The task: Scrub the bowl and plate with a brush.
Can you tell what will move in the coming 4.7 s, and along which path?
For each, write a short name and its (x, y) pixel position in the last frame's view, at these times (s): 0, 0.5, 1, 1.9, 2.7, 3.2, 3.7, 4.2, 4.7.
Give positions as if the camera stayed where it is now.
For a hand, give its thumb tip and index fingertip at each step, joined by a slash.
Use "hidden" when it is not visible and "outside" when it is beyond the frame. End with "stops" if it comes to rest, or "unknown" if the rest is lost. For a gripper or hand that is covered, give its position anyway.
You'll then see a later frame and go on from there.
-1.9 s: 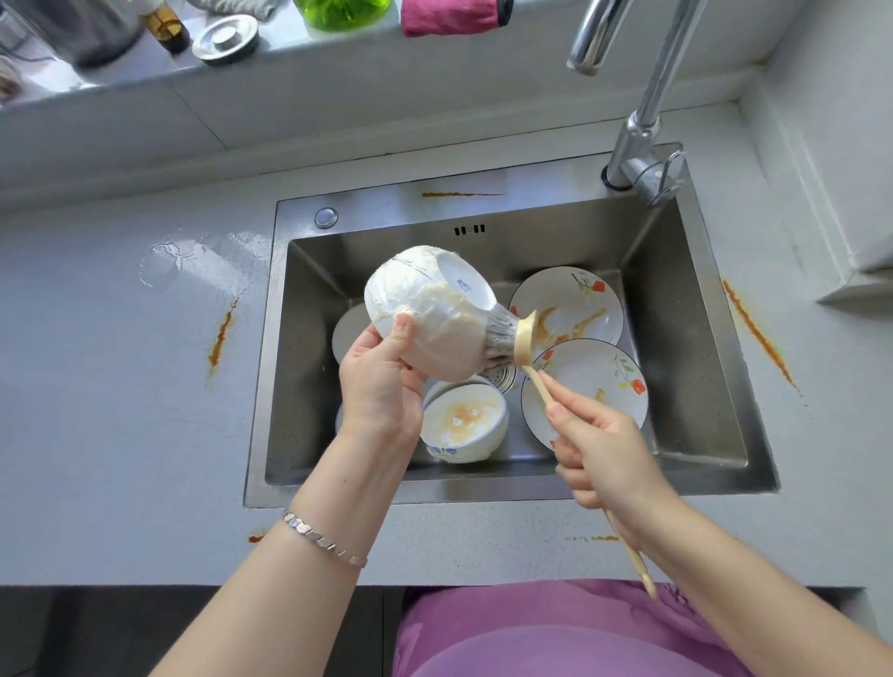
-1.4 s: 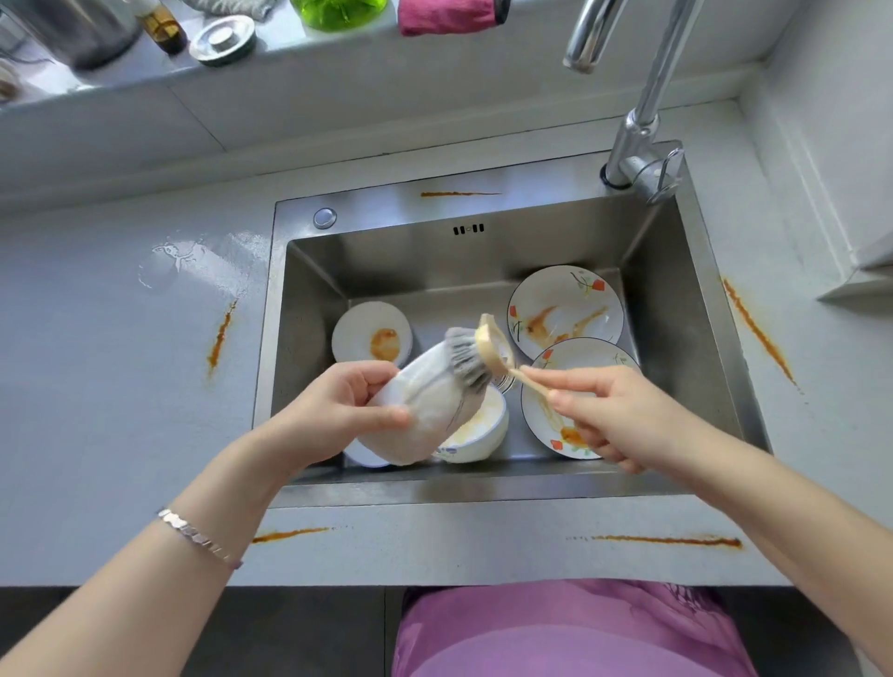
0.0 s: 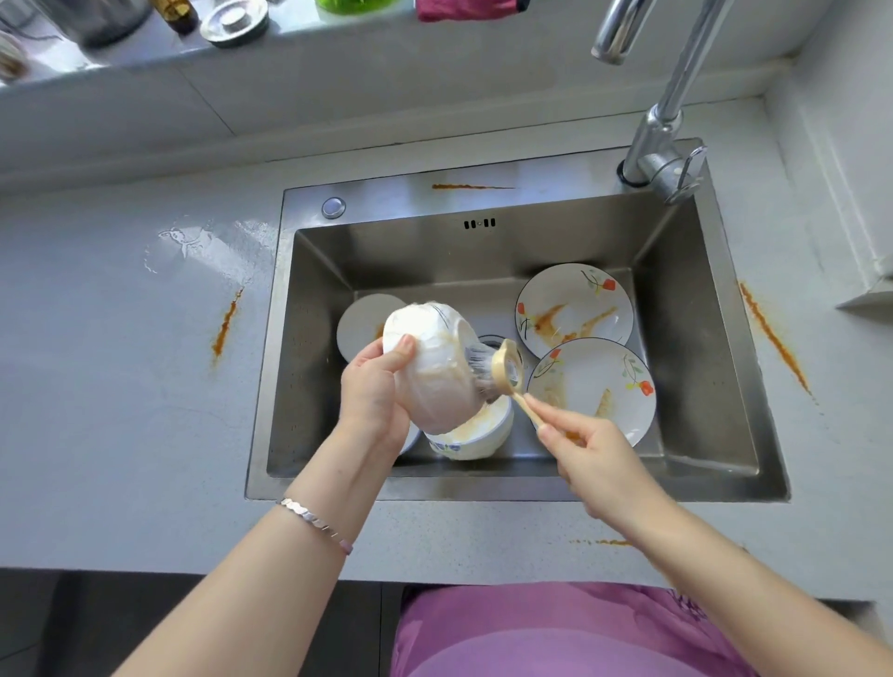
long-handled dish brush: (508, 374) (511, 361) (563, 313) (509, 299) (476, 294) (553, 269) (575, 294) (509, 378) (482, 392)
white bowl with thin line pattern: (434, 366) (446, 359) (466, 304) (449, 299) stops
blue-rimmed floral bowl: (366, 325) (366, 325) (366, 325) (366, 325) (371, 323) (493, 342) (507, 375) (472, 383) (488, 395)
left hand: (413, 339)/(420, 331) (435, 333)/(439, 326) (472, 318)/(465, 317) (408, 314)/(392, 300) (348, 353)/(341, 339) (439, 359)/(438, 325) (474, 391)/(448, 331) (440, 398)/(419, 338) (456, 416)/(438, 342)
right hand: (537, 421)/(518, 384) (541, 403)/(521, 373) (583, 347)/(569, 326) (531, 330)/(515, 302) (495, 328)/(482, 302) (544, 334)/(555, 294) (632, 362)/(599, 313) (555, 405)/(522, 391) (535, 422)/(502, 408)

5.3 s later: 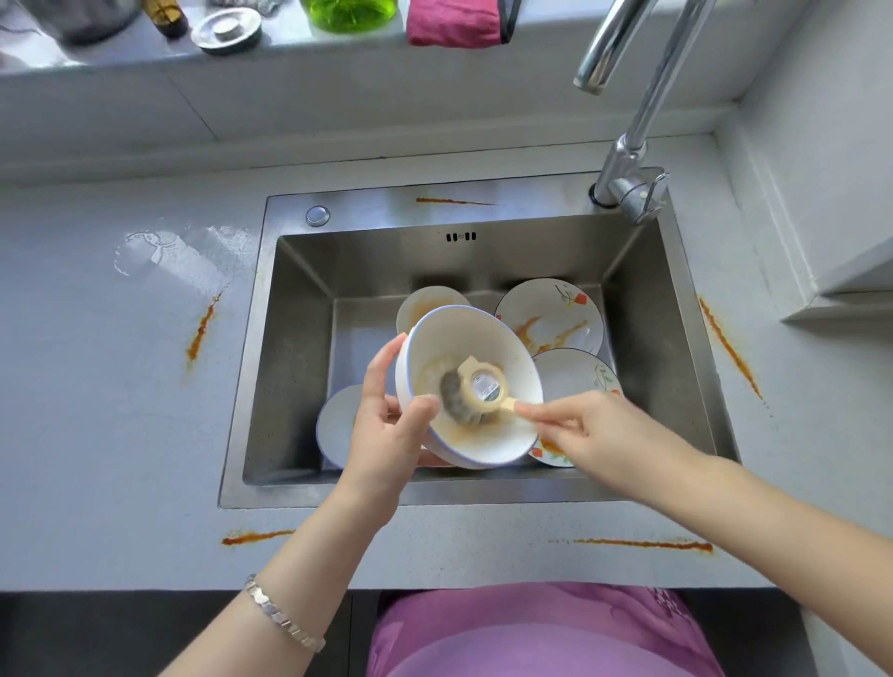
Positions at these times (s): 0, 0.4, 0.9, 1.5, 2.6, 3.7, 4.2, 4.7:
long-handled dish brush: (487, 391) (491, 361) (503, 433) (550, 321) (489, 372) (504, 374) (484, 374) (470, 381)
blue-rimmed floral bowl: (467, 387) (476, 396) (449, 409) (437, 400) (446, 342) (479, 413) (507, 432) (502, 432)
left hand: (439, 398)/(418, 332) (443, 406)/(424, 340) (409, 405)/(415, 340) (391, 379)/(406, 349) (411, 342)/(402, 279) (439, 379)/(462, 337) (446, 391)/(476, 365) (442, 396)/(473, 404)
right hand: (528, 422)/(496, 407) (543, 368)/(502, 351) (552, 433)/(523, 441) (579, 371)/(570, 328) (531, 391)/(497, 379) (553, 376)/(510, 371) (556, 390)/(518, 390) (542, 402)/(500, 383)

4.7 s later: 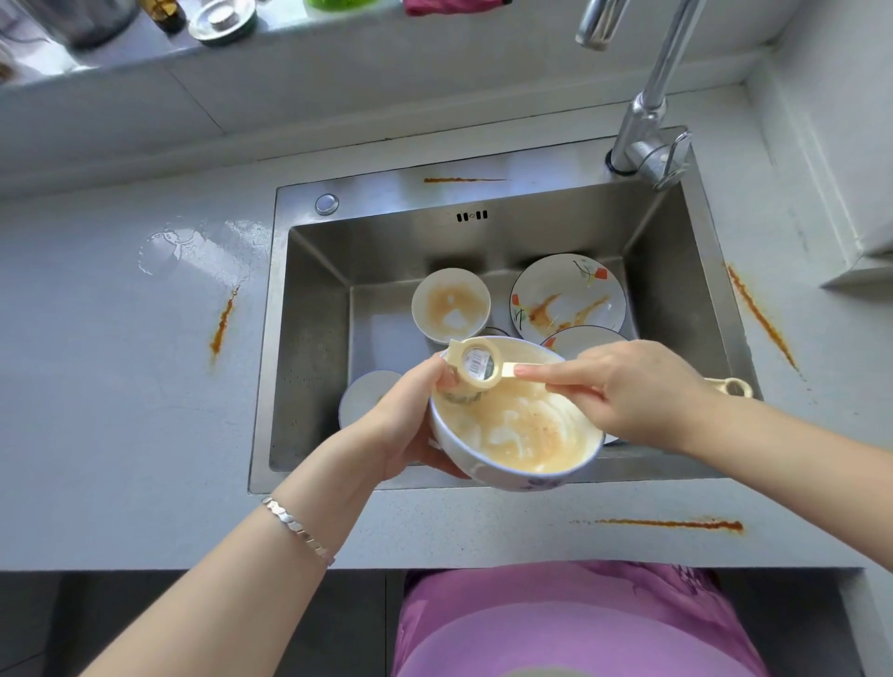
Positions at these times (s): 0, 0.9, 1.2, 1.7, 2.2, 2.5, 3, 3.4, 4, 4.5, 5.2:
long-handled dish brush: (480, 366) (513, 394) (519, 383) (562, 299) (590, 299) (530, 359) (552, 311) (503, 343) (499, 321) (490, 299) (507, 313)
blue-rimmed floral bowl: (515, 416) (475, 371) (465, 372) (501, 378) (521, 351) (495, 353) (490, 359) (471, 387) (451, 326) (428, 287) (432, 277)
left hand: (453, 381)/(485, 389) (437, 356)/(453, 300) (415, 355)/(425, 312) (444, 383)/(453, 353) (525, 398)/(525, 389) (508, 392)/(501, 367) (479, 401)/(483, 369) (476, 402)/(478, 368) (448, 309)/(454, 301) (432, 286)/(429, 275) (423, 279)/(417, 268)
right hand: (555, 385)/(511, 366) (560, 415)/(519, 403) (564, 406)/(532, 389) (563, 355)/(554, 329) (569, 343)/(589, 310) (588, 408)/(551, 372) (593, 352)/(559, 317) (564, 382)/(529, 351) (546, 375)/(516, 324) (527, 371)/(507, 314) (530, 383)/(513, 332)

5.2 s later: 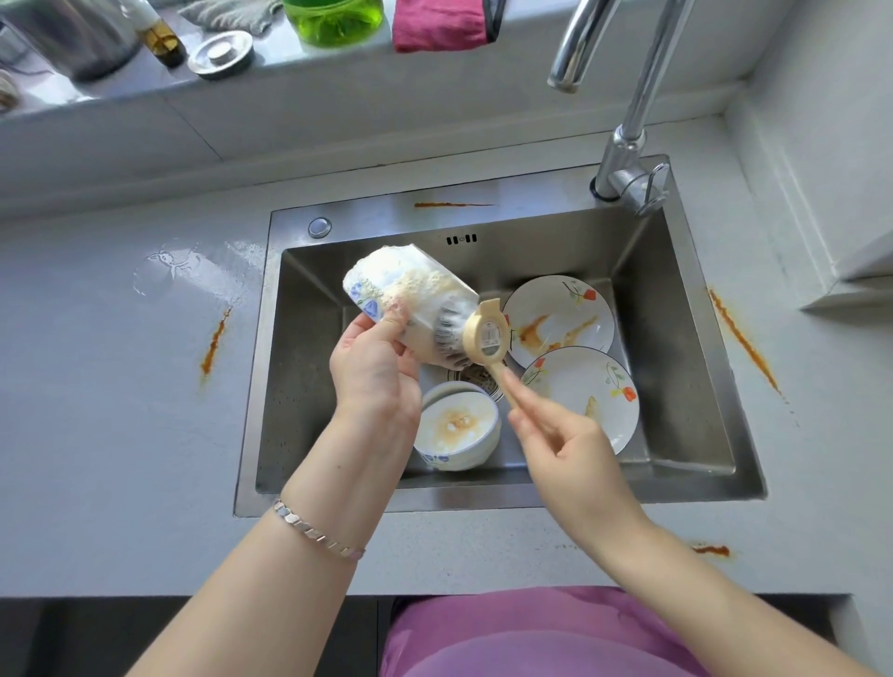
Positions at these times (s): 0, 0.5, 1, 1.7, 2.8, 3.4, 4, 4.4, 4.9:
long-handled dish brush: (487, 339) (498, 350) (540, 347) (504, 356) (472, 381) (489, 361) (508, 331) (537, 335) (524, 321)
blue-rimmed floral bowl: (414, 303) (420, 303) (443, 366) (431, 396) (406, 355) (424, 369) (436, 360) (422, 300) (436, 310)
left hand: (406, 305)/(400, 295) (412, 310)/(405, 299) (407, 397)/(416, 367) (414, 410)/(425, 390) (386, 350)/(386, 334) (405, 352)/(409, 340) (415, 347)/(422, 333) (429, 322)/(418, 328) (441, 340)/(438, 341)
right hand: (510, 408)/(492, 358) (519, 419)/(502, 372) (575, 389)/(550, 362) (539, 405)/(511, 368) (499, 432)/(477, 394) (520, 412)/(500, 375) (534, 370)/(518, 344) (560, 366)/(543, 348) (545, 347)/(530, 330)

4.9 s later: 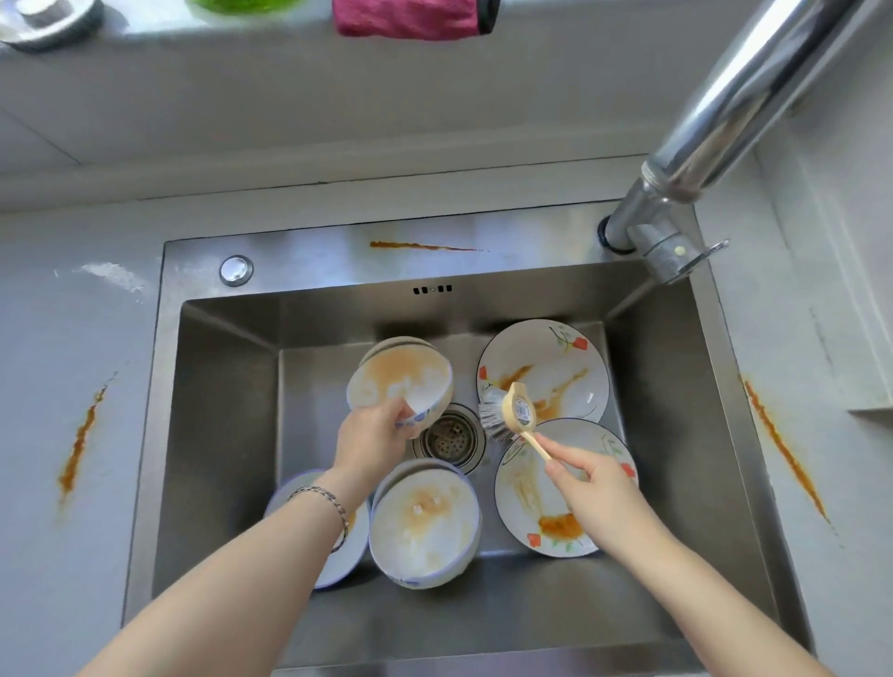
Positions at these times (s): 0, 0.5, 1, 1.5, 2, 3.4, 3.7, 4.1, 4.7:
long-handled dish brush: (518, 415) (465, 455) (447, 487) (490, 481) (598, 541) (470, 629) (462, 613) outside (478, 661)
blue-rimmed white bowl: (335, 537) (335, 537) (289, 539) (395, 637) outside outside outside outside outside
left hand: (407, 417)/(403, 415) (299, 489)/(297, 461) (249, 500)/(271, 492) (317, 594)/(326, 560) outside/(385, 563) outside/(359, 593) outside/(345, 602) outside/(412, 639) (366, 607)/(372, 544)
right hand: (546, 456)/(525, 426) (494, 495)/(472, 466) (473, 538)/(453, 499) (486, 596)/(502, 489) (697, 608)/(656, 600) outside/(485, 652) (535, 670)/(484, 630) outside outside/(497, 674)

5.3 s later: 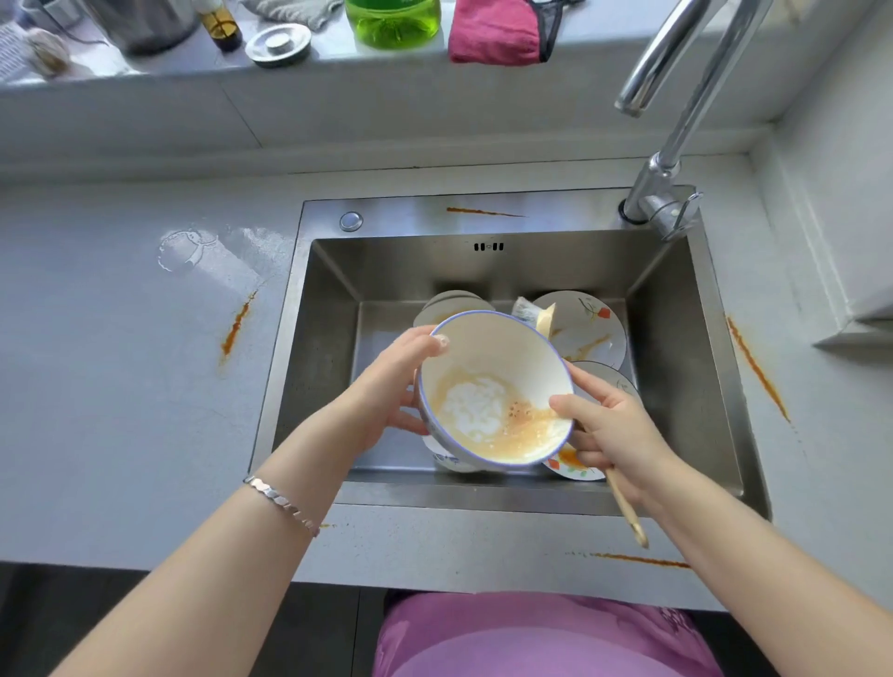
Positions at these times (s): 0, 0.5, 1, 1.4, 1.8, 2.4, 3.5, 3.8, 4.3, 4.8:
long-handled dish brush: (543, 321) (568, 314) (519, 423) (510, 428) (501, 388) (514, 390) (492, 361) (478, 365) (516, 452) (497, 409)
blue-rimmed white bowl: (494, 389) (457, 363) (469, 409) (470, 412) (495, 441) (487, 405) (510, 391) (500, 400) (474, 428) (470, 418)
left hand: (451, 346)/(463, 336) (420, 360)/(397, 316) (432, 394)/(445, 334) (438, 394)/(445, 338) (444, 404)/(470, 374) (452, 382)/(446, 340) (456, 370)/(464, 334) (441, 369)/(450, 339) (438, 384)/(451, 357) (436, 378)/(436, 360)
right hand: (547, 405)/(544, 357) (595, 367)/(577, 333) (559, 432)/(532, 434) (551, 439)/(516, 440) (560, 388)/(513, 370) (546, 422)/(519, 399) (520, 400)/(494, 370) (515, 408)/(484, 383) (566, 455)/(524, 454) (551, 420)/(504, 406)

